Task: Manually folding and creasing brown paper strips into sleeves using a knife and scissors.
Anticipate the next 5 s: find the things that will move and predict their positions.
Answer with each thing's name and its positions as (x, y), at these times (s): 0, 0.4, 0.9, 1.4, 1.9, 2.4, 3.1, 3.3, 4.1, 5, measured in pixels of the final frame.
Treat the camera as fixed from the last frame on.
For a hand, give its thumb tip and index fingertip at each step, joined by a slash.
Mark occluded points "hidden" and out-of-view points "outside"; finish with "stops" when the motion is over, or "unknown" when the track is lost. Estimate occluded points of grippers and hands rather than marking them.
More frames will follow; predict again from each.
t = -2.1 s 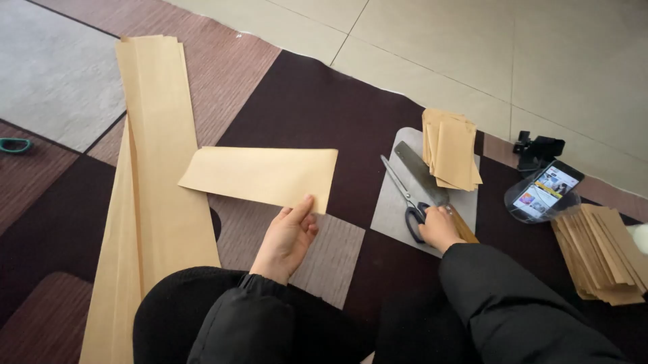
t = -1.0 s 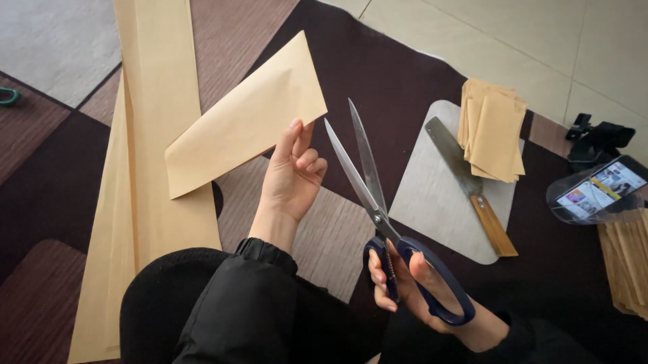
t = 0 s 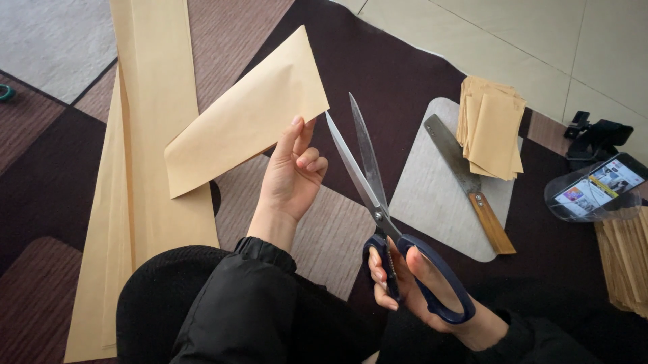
large navy-handled scissors: (381, 215) (379, 217) (380, 217) (379, 218) (389, 212) (410, 193) (405, 199) (403, 199) (402, 198) (455, 155)
brown paper strip: (249, 115) (248, 116) (249, 116) (249, 116) (275, 130) (318, 178) (316, 172) (315, 170) (315, 163) (315, 183)
left hand: (291, 122)/(303, 119) (290, 123)/(302, 120) (291, 122)/(302, 116) (292, 123)/(303, 121) (323, 141)/(334, 137) (371, 177)/(394, 185) (370, 179)/(379, 180) (369, 179)/(378, 180) (366, 178)/(380, 181) (384, 205)/(385, 214)
right hand: (416, 244)/(375, 259) (415, 246)/(375, 264) (415, 247)/(374, 264) (415, 247)/(374, 265) (418, 242)/(376, 241) (449, 219)/(384, 228) (435, 234)/(389, 233) (432, 233)/(389, 243) (426, 229)/(390, 244) (440, 180)/(444, 188)

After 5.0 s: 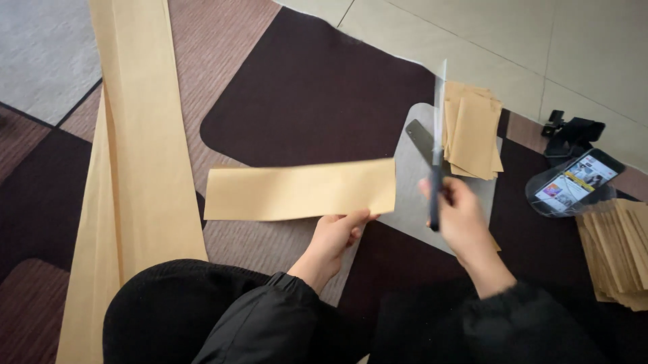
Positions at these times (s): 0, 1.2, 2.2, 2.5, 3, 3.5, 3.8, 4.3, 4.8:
large navy-handled scissors: (437, 157) (397, 186) stops
brown paper strip: (302, 190) (302, 198) (303, 199) (304, 198) (296, 152) (362, 173) (366, 182) (360, 204) (355, 224)
left hand: (371, 208)/(372, 217) (314, 209)/(293, 221) (309, 204)/(297, 222) (297, 195)/(288, 205) (310, 172)/(307, 174) (356, 200)/(340, 223) (364, 213)/(339, 206) (357, 200)/(346, 193) (361, 197)/(355, 189)
right hand: (424, 182)/(429, 190) (335, 234)/(330, 204) (334, 231)/(338, 227) (331, 231)/(340, 228) (404, 203)/(389, 194) (409, 186)/(379, 192) (389, 195)/(382, 192) (379, 201)/(413, 155) (378, 199)/(378, 184)

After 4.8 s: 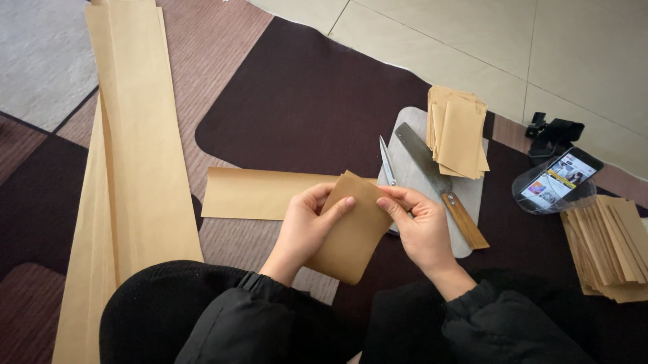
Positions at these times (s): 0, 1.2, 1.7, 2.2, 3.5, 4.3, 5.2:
brown paper strip: (351, 227) (364, 239) (376, 197) (386, 192) (364, 242) (348, 219) (330, 205)
left hand: (357, 201)/(351, 192) (369, 223)/(361, 217) (319, 180)/(324, 183) (272, 170)/(297, 175) (358, 214)/(351, 213) (339, 201)/(331, 203) (321, 190)/(314, 186)
right hand: (374, 202)/(374, 188) (380, 198)/(376, 200) (436, 172)/(433, 169) (453, 170)/(451, 168) (354, 215)/(356, 206) (374, 203)/(361, 201) (405, 188)/(404, 188)

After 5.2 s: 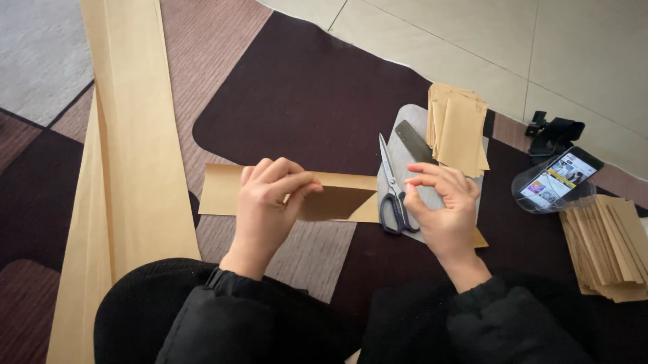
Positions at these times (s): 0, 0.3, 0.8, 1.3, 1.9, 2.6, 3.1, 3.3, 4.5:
wooden-handled knife: (438, 181) (438, 181) (438, 181) (441, 182) (428, 172) (375, 152) (376, 156) (375, 158) (360, 183)
brown paper strip: (330, 202) (347, 213) (359, 194) (336, 215) (314, 192) (286, 178) (287, 179) (288, 180) (299, 187)
left hand: (321, 187)/(314, 183) (343, 198)/(340, 195) (317, 186)/(316, 170) (312, 174)/(318, 175) (262, 167)/(277, 170) (231, 162)/(247, 164) (230, 164)/(246, 166) (231, 164)/(247, 165) (254, 158)/(260, 160)
right hand: (405, 186)/(405, 186) (371, 200)/(373, 198) (396, 188)/(397, 186) (440, 186)/(441, 187) (425, 207)/(436, 211) (394, 185)/(405, 157) (392, 187)/(403, 159) (391, 188)/(401, 160) (379, 207)/(378, 177)

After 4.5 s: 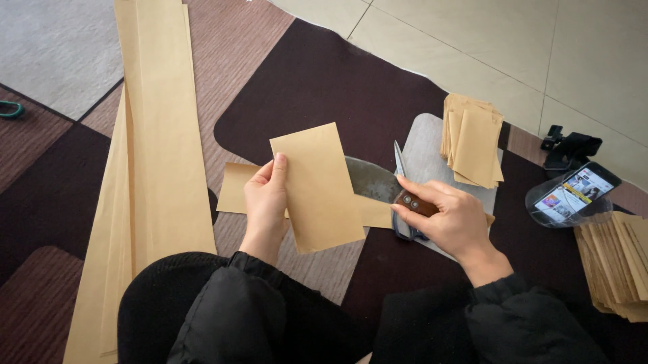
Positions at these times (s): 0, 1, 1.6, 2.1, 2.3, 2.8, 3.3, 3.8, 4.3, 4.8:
brown paper strip: (318, 187) (347, 172) (352, 176) (344, 173) (346, 175) (346, 176) (348, 178) (335, 172) (340, 174) (343, 175)
left hand: (276, 157)/(281, 160) (317, 173)/(320, 176) (320, 177)/(323, 180) (312, 175)/(316, 177) (313, 176)/(319, 178) (314, 178)/(320, 180) (316, 178)/(321, 181) (303, 175)/(308, 176) (309, 177)/(315, 178) (311, 177)/(316, 179)

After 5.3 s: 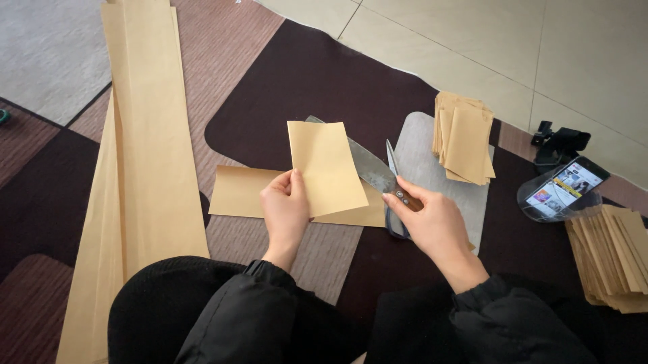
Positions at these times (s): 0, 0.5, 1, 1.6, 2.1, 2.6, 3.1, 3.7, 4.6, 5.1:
wooden-handled knife: (377, 174) (382, 173) (380, 174) (385, 173) (428, 174) (429, 183) stops
brown paper strip: (326, 169) (332, 169) (332, 173) (328, 171) (321, 162) (329, 157) (425, 123) (468, 143) stops
brown paper strip: (297, 195) (297, 195) (297, 195) (297, 195) (297, 195) (297, 195) (297, 195) (297, 195) (311, 176) (347, 238)
left hand: (295, 174)/(301, 175) (302, 174)/(308, 175) (299, 178)/(307, 179) (295, 176)/(302, 178) (290, 171)/(297, 170) (297, 169)/(306, 167) (312, 176)/(320, 173) (303, 178)/(314, 174) (292, 168)/(258, 194) (324, 190)/(320, 188)
right hand: (385, 200)/(397, 182) (388, 199)/(399, 182) (385, 198)/(396, 183) (387, 194)/(399, 183) (427, 192)/(437, 195) (392, 182)/(383, 182) (460, 156)/(462, 152) (466, 161)/(471, 158) (362, 184)/(358, 186) (379, 218)/(379, 180)

